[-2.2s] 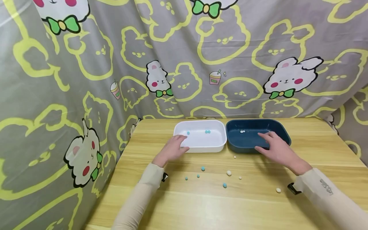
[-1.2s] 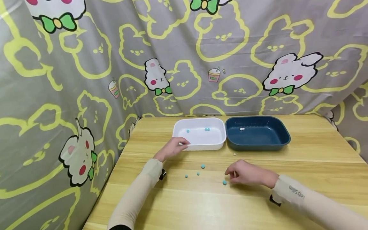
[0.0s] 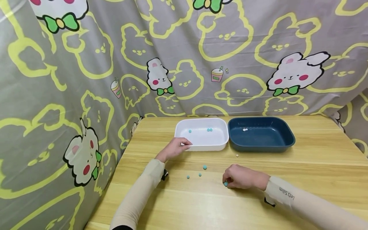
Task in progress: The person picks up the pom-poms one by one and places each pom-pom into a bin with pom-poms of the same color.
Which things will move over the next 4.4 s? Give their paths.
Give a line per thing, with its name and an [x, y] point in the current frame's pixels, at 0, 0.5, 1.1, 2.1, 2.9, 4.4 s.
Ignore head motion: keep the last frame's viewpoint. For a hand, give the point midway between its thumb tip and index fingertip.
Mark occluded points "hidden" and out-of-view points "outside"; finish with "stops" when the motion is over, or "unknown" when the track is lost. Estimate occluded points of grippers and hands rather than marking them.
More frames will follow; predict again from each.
large blue pom-pom: [225, 184] [226, 178] [231, 159] [227, 140] [221, 138] [221, 135]
right hand: [227, 188] [228, 181] [231, 161] [228, 142] [221, 140] [221, 137]

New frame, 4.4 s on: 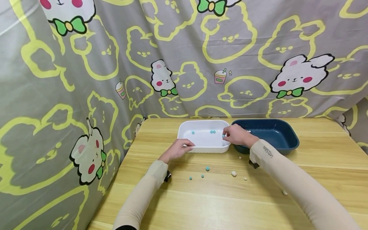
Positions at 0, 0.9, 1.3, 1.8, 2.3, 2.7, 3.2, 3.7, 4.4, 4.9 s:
right hand: [224, 139] [224, 140] [224, 139] [225, 139] [225, 140] [225, 139] [225, 139] [225, 139] [224, 137] [220, 146]

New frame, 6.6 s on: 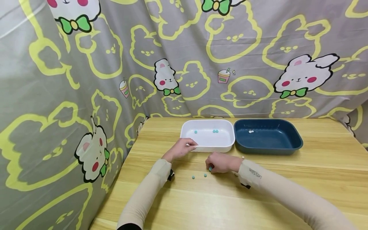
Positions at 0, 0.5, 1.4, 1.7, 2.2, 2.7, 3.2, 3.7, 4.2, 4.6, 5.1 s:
large blue pom-pom: [210, 169] [214, 162] [219, 137] stops
right hand: [210, 172] [213, 164] [219, 139] stops

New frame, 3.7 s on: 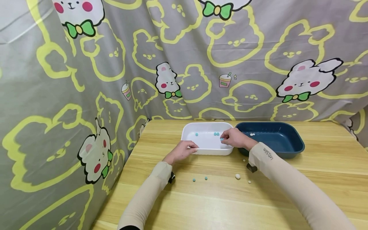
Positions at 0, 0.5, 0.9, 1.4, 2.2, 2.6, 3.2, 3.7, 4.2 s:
large blue pom-pom: [222, 139] [222, 140] [222, 140] [222, 139] [222, 140] [222, 140] [223, 137] [217, 147] [217, 147]

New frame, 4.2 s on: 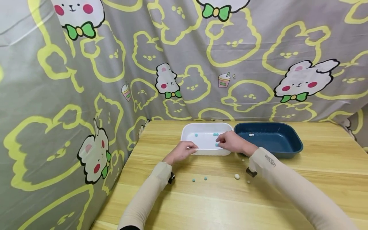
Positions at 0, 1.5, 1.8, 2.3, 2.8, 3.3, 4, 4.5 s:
small blue pom-pom: [205, 179] [205, 178] [206, 178] [211, 168] [218, 152] [224, 145] [224, 141] [224, 139]
right hand: [218, 145] [205, 181] [206, 180] [212, 171] [219, 156] [224, 147] [224, 142] [224, 140]

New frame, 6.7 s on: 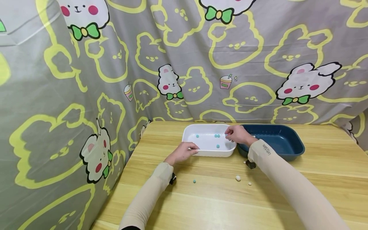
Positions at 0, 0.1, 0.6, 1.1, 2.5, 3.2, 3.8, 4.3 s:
small blue pom-pom: [194, 181] [194, 181] [194, 181] [194, 181] [194, 181] [195, 182] [195, 182] [202, 173]
right hand: [227, 137] [227, 137] [227, 136] [226, 135] [199, 180] [195, 185] [196, 186] [202, 175]

